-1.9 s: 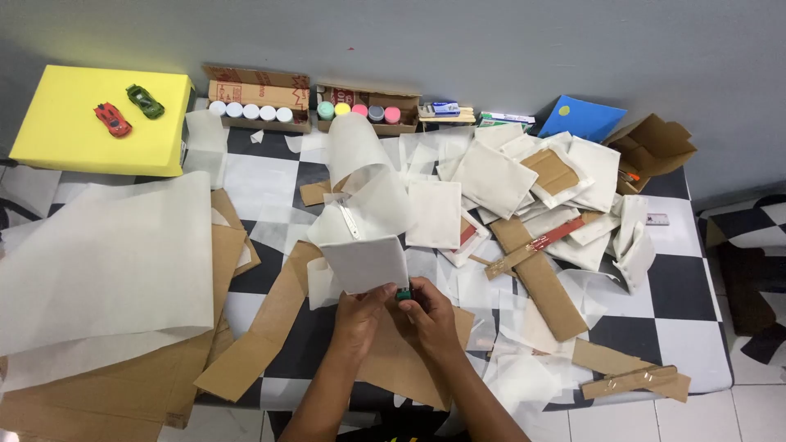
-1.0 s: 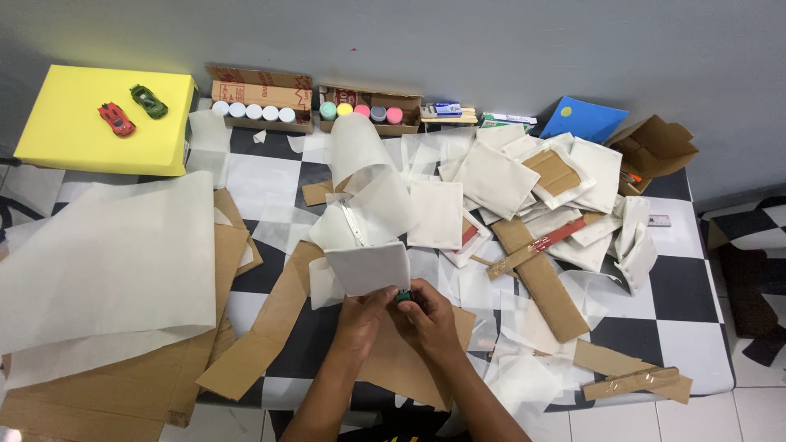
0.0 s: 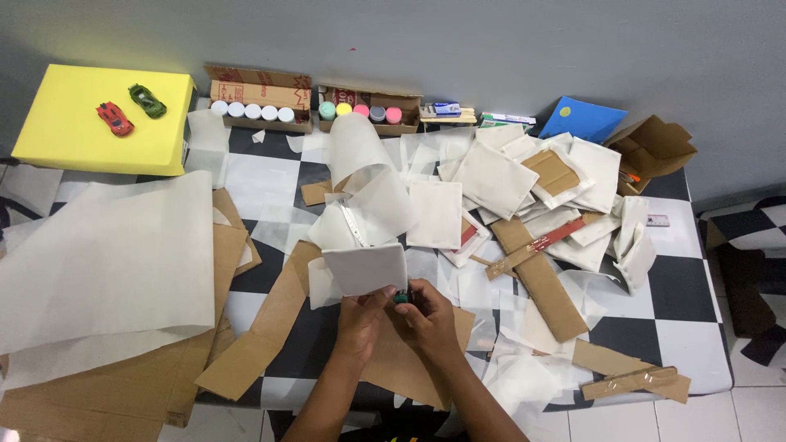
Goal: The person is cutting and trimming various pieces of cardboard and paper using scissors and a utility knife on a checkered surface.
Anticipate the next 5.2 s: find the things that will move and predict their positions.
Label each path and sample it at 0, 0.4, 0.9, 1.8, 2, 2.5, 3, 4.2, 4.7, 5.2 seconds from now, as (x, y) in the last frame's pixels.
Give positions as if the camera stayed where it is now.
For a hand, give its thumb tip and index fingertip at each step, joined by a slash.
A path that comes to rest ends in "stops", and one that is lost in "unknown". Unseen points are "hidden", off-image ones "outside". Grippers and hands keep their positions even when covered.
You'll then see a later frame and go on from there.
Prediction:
white paper-wrapped cardboard square: (366, 269) (366, 269) (368, 256) (378, 259) (378, 257) (359, 247) (376, 246) (392, 314) (404, 290) (414, 288)
green metal stapler: (402, 296) (402, 295) (402, 282) (404, 280) (407, 279) (426, 276) (431, 285) (457, 322) (475, 311) (479, 296)
left hand: (393, 284)/(387, 270) (391, 280)/(390, 270) (409, 290)/(400, 276) (412, 289)/(403, 269) (407, 284)/(408, 267) (379, 273)/(384, 265) (393, 277)/(393, 268) (382, 283)/(385, 263) (383, 286)/(385, 259) (393, 294)/(398, 264)
right hand: (389, 301)/(391, 290) (394, 298)/(394, 290) (400, 284)/(392, 285) (408, 282)/(403, 291) (408, 280)/(400, 286) (409, 280)/(410, 277) (402, 279)/(407, 283) (437, 309)/(427, 306) (452, 301)/(445, 296) (447, 290)/(453, 290)

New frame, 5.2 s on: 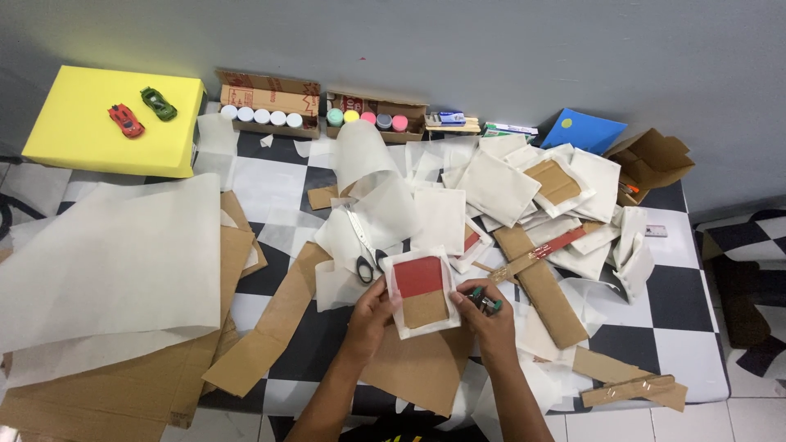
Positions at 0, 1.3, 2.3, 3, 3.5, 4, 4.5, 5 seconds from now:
white paper-wrapped cardboard square: (420, 292) (414, 277) (415, 263) (413, 262) (422, 270) stops
green metal stapler: (484, 301) (436, 334) (452, 299) (429, 298) stops
left hand: (399, 298)/(404, 269) (410, 311)/(413, 291) (406, 289)/(403, 280) (407, 290)/(402, 276) (412, 296)/(407, 285) stops
right hand: (453, 294)/(458, 294) (423, 298)/(431, 308) (422, 287)/(435, 308) (420, 307)/(421, 290) (414, 310)/(420, 285) (417, 308)/(422, 295) stops

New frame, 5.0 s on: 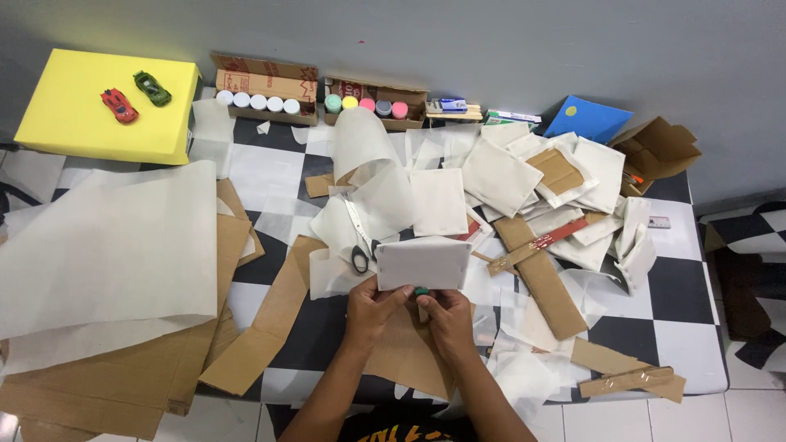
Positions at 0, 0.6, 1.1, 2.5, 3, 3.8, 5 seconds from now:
white paper-wrapped cardboard square: (422, 265) (424, 268) (392, 227) (413, 206) stops
green metal stapler: (421, 291) (421, 290) (443, 297) (429, 287) (413, 279) stops
left hand: (415, 287)/(404, 275) (414, 288)/(406, 278) (396, 255)/(388, 259) (388, 280)/(386, 280) (349, 269)/(355, 259) (365, 290)/(365, 274) (359, 286)/(366, 274)
right hand: (412, 294)/(415, 283) (416, 292)/(418, 280) (459, 273)/(433, 261) (425, 282)/(418, 273) (434, 282)/(435, 271) (440, 281)/(436, 272) (441, 277)/(437, 271)

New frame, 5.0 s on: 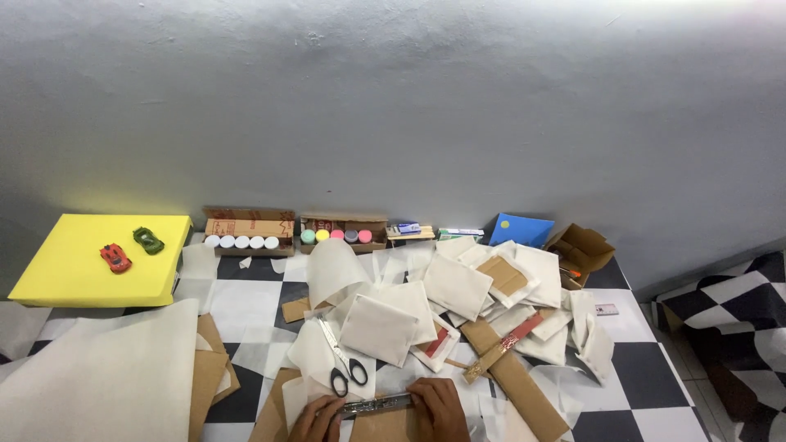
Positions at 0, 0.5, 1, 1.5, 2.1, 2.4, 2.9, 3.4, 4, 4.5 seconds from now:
small blue staple box: (408, 228) (408, 228) (408, 228) (408, 228) (407, 232) (415, 271) (395, 344) (391, 353) (396, 354) (397, 358)
left hand: (336, 415)/(343, 401) (336, 416)/(342, 400) (337, 417)/(340, 402) (336, 414)/(341, 402) (336, 417)/(338, 405) outside/(363, 428) (380, 349)/(376, 339) (376, 355)/(375, 360) (369, 353)/(376, 349) (371, 361)/(377, 352)
right hand: (414, 394)/(409, 389) (412, 395)/(408, 390) (413, 272)/(412, 251) (399, 243)/(403, 221) (407, 242)/(410, 229) (415, 284)/(418, 260) (402, 355)/(402, 331) (395, 364)/(395, 341) (400, 365)/(400, 342) (402, 366)/(401, 344)

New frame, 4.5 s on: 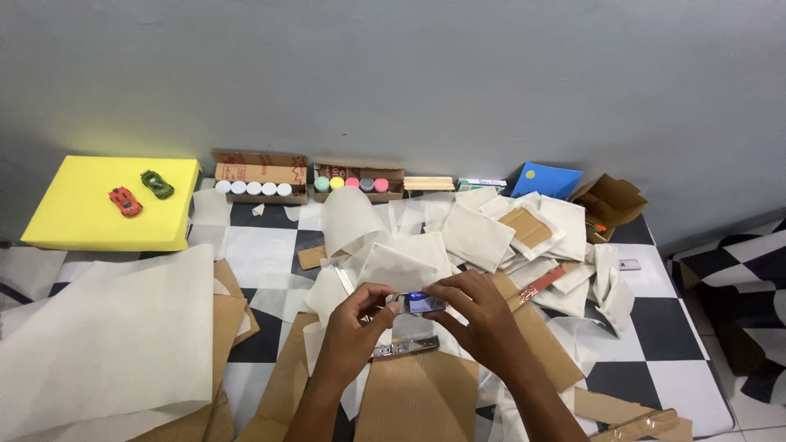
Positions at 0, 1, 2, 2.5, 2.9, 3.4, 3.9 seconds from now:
small blue staple box: (421, 303) (416, 304) (409, 325) stops
left hand: (395, 306)/(400, 297) (397, 307)/(388, 306) (403, 341)/(405, 322) (404, 332)/(406, 323) (408, 329)/(407, 323) (409, 328)/(407, 316) (410, 328)/(407, 314)
right hand: (426, 311)/(427, 290) (417, 315)/(422, 294) (415, 336)/(417, 325) (415, 330)/(413, 325) (413, 329)/(419, 321) stops

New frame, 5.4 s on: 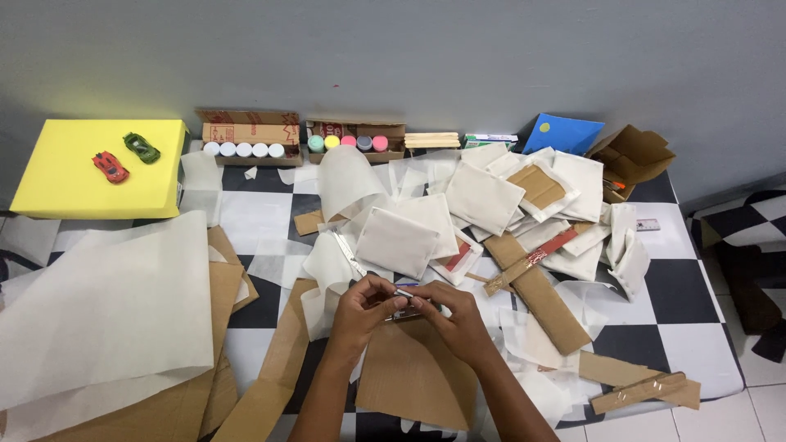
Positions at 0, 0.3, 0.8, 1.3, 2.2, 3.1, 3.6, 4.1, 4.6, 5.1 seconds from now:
green metal stapler: (402, 314) (402, 314) (402, 314) (402, 314) (395, 310) (394, 293) (367, 300) (371, 320) (350, 324) (368, 317)
small blue staple box: (404, 295) (398, 291) (390, 290) (391, 288) (429, 243) (431, 133) stops
left hand: (406, 301)/(397, 291) (389, 290)/(383, 282) (370, 284)/(365, 277) (370, 288)/(368, 282) (382, 320)/(380, 315) (371, 310)/(370, 304) (370, 312)/(368, 306) (342, 318)/(354, 308) (336, 333)/(353, 308) (337, 332)/(355, 309)
right hand: (413, 298)/(400, 284) (413, 290)/(402, 282) (392, 294)/(392, 288) (391, 296)/(398, 296) (424, 256)/(427, 233) (435, 139)/(435, 126) (379, 306)/(373, 289) (401, 303)/(393, 292) (383, 325)/(375, 319) (377, 355)/(372, 349)

